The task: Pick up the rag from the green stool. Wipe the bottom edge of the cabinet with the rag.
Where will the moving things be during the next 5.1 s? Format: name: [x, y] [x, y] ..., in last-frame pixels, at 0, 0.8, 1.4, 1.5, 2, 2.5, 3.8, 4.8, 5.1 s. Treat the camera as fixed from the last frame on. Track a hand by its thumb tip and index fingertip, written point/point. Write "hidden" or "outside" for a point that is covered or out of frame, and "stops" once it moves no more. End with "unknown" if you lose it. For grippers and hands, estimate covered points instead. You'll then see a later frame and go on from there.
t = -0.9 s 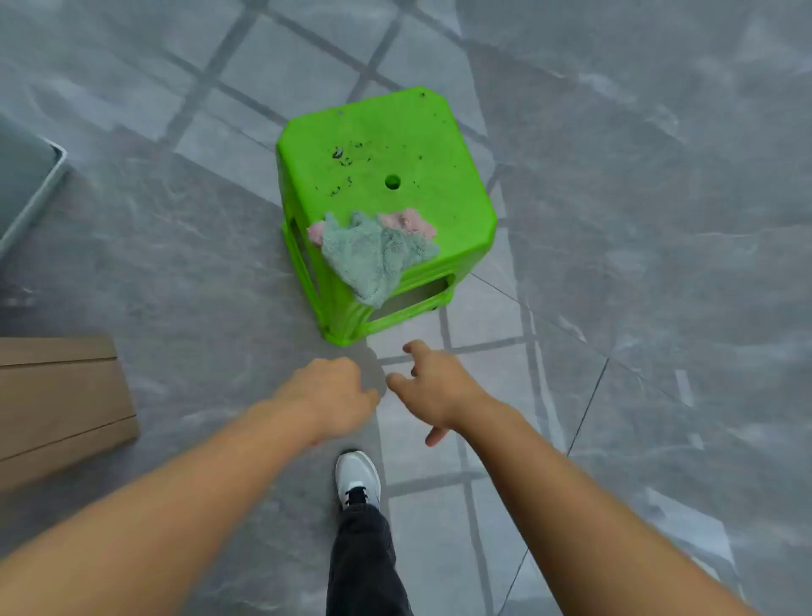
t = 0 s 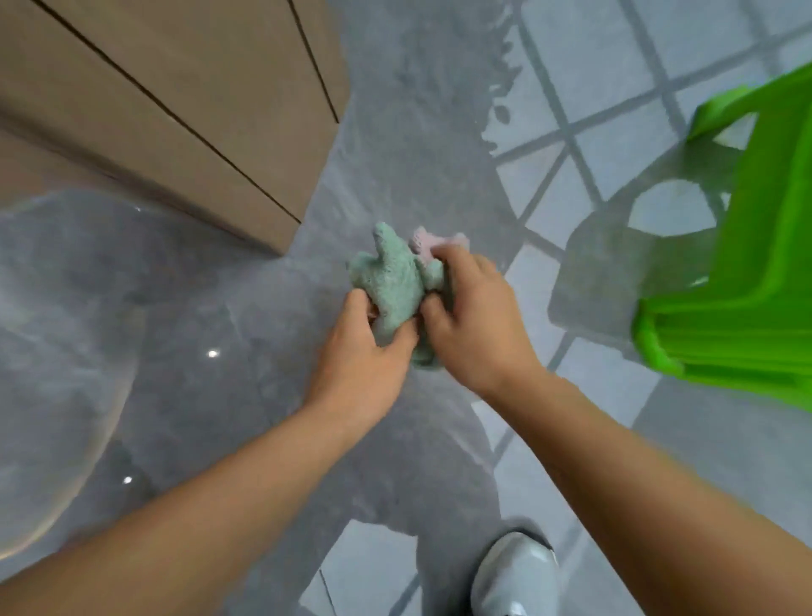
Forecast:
green and pink rag: [403, 282] [391, 112] [395, 127] [352, 193] [390, 113] [382, 132] [87, 246] [128, 290] [84, 265]
left hand: [421, 313]/[395, 310] [334, 316]/[300, 275] [334, 313]/[300, 272] [337, 317]/[300, 275] [333, 314]/[298, 272] [327, 322]/[293, 281] [261, 346]/[215, 327] [252, 344]/[222, 320] [253, 346]/[224, 323]
right hand: [432, 295]/[429, 258] [336, 164]/[361, 113] [347, 154]/[362, 128] [307, 251]/[321, 219] [357, 147]/[373, 112] [385, 164]/[383, 130] [94, 270]/[68, 240] [151, 326]/[119, 301] [99, 315]/[70, 280]

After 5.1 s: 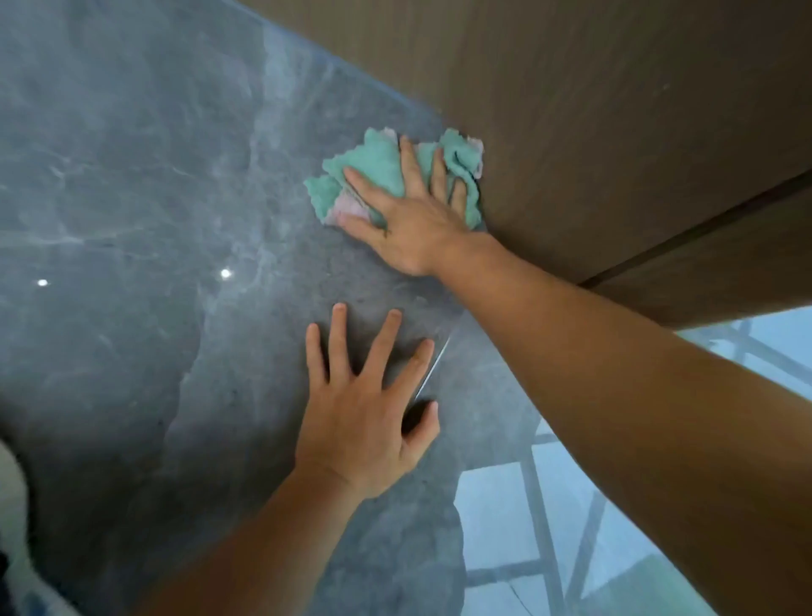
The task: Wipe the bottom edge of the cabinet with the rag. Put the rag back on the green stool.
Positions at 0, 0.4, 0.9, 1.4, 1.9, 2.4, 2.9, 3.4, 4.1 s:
green and pink rag: [393, 178] [400, 205] [437, 266] [624, 380] [609, 443] [777, 606] outside hidden hidden
left hand: [429, 400]/[420, 345] [430, 401]/[420, 345] [427, 404]/[413, 352] [431, 406]/[413, 347] [586, 488]/[551, 410] [753, 575]/[754, 560] outside unknown
right hand: [341, 221]/[350, 169] [366, 240]/[364, 191] [407, 323]/[404, 265] [613, 420]/[597, 373] [719, 446]/[707, 414] outside outside unknown

